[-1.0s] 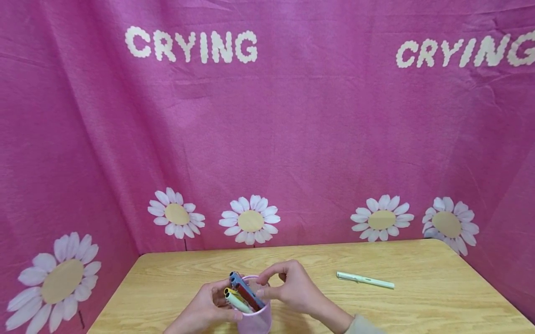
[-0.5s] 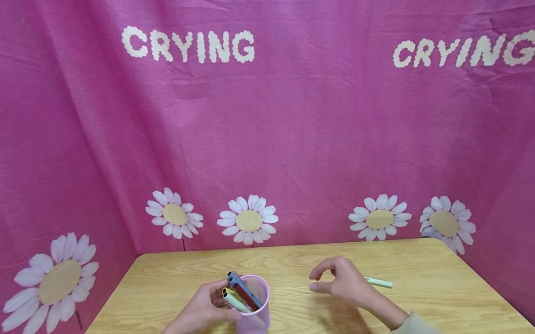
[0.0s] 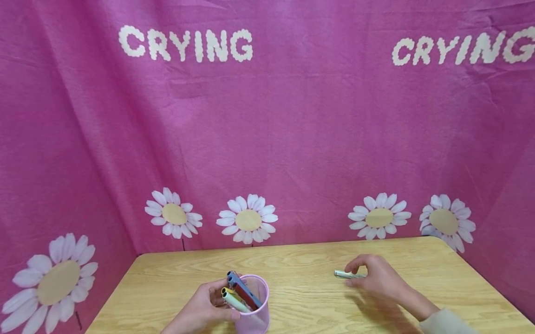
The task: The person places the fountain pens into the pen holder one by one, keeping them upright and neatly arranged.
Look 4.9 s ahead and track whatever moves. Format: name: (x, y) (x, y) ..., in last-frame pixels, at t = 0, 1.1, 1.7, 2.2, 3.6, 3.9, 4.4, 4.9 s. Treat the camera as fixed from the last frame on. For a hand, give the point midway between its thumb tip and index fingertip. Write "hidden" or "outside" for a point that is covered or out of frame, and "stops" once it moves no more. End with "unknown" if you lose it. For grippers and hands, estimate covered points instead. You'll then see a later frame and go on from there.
pale green fountain pen: (362, 277) (362, 278) (361, 278) (359, 279) (353, 285) (348, 286) (345, 288) (335, 289)
right hand: (344, 274) (353, 276) (351, 276) (349, 277) (342, 283) (339, 284) (335, 285) (327, 286)

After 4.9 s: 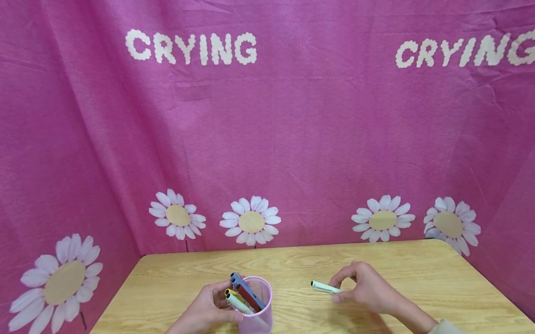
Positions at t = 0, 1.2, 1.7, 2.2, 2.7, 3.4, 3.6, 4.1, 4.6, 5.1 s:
pale green fountain pen: (339, 291) (322, 295) (315, 295) (306, 292) (294, 288) (277, 282) (274, 278) (267, 271) (260, 273) (259, 277)
right hand: (331, 288) (313, 290) (306, 288) (299, 287) (288, 283) (274, 275) (270, 273) (265, 265) (259, 265) (258, 271)

